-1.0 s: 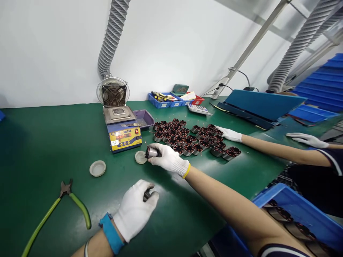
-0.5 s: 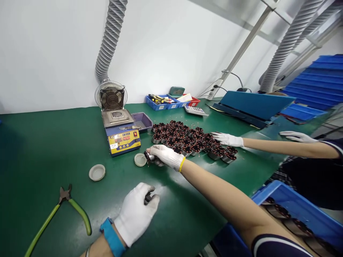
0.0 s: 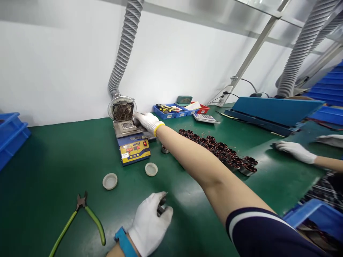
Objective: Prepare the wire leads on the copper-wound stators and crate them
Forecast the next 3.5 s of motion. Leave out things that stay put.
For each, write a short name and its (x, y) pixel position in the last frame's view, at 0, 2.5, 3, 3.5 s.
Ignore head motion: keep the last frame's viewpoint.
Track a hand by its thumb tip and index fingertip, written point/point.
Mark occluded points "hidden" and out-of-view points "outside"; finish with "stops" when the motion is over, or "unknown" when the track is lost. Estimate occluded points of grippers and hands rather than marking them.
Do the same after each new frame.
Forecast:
copper-wound stator: hidden hidden (190, 155) (163, 216)

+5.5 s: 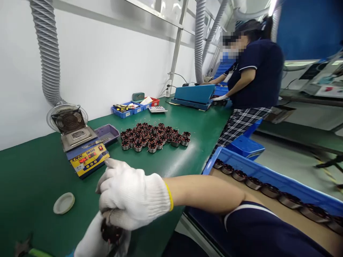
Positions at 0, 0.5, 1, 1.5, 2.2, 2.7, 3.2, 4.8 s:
copper-wound stator: (112, 230) (115, 206) (119, 217) (115, 214) (105, 220) (111, 197) (105, 205) (108, 216)
right hand: (109, 215)/(111, 211) (116, 196)/(117, 199) (114, 197)/(118, 200) (125, 177)/(124, 175) (113, 202)/(114, 206) (123, 185)/(126, 189) (122, 202)/(115, 191) (114, 203)/(114, 208)

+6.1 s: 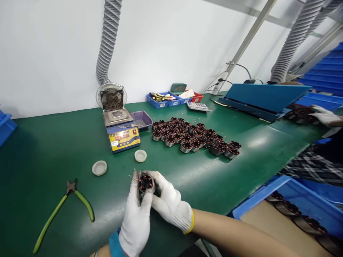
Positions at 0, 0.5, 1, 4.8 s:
copper-wound stator: (146, 183) (154, 154) (151, 148) hidden
left hand: (147, 187)/(137, 172) (152, 188)/(143, 169) (154, 191)/(146, 173) (150, 192)/(144, 179)
right hand: (148, 192)/(143, 174) (152, 162)/(150, 150) (147, 153)/(148, 144) (210, 170)/(211, 150)

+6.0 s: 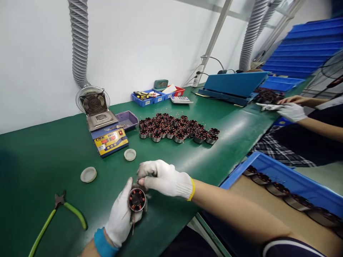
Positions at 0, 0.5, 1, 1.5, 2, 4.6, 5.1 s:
copper-wound stator: (137, 201) (133, 218) (127, 197) (128, 184) (124, 181) stops
right hand: (139, 183)/(140, 186) (127, 201)/(129, 203) (129, 185)/(131, 190) (146, 176)/(147, 174) (132, 193)/(127, 189) (130, 170)/(125, 165) (120, 187)/(122, 187)

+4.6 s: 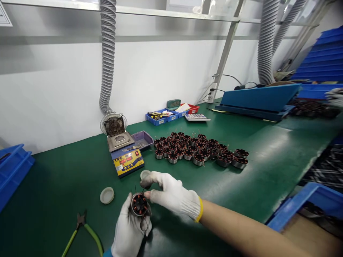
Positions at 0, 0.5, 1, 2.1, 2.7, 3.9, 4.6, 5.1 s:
copper-wound stator: (140, 206) (140, 205) (140, 204) (157, 198) (155, 157) (162, 205) (159, 173) (155, 166)
right hand: (147, 195)/(142, 188) (139, 213)/(141, 214) (145, 203)/(147, 206) (163, 210)/(156, 188) (151, 166)/(150, 154) (167, 218)/(159, 207) (158, 179)/(156, 167) (152, 171)/(152, 160)

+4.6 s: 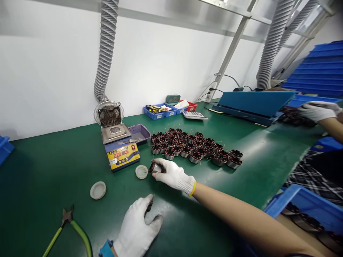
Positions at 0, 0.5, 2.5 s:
copper-wound stator: (156, 168) (152, 162) (118, 118)
right hand: (154, 175)/(152, 162) (149, 167)/(149, 155) (112, 121)/(119, 120)

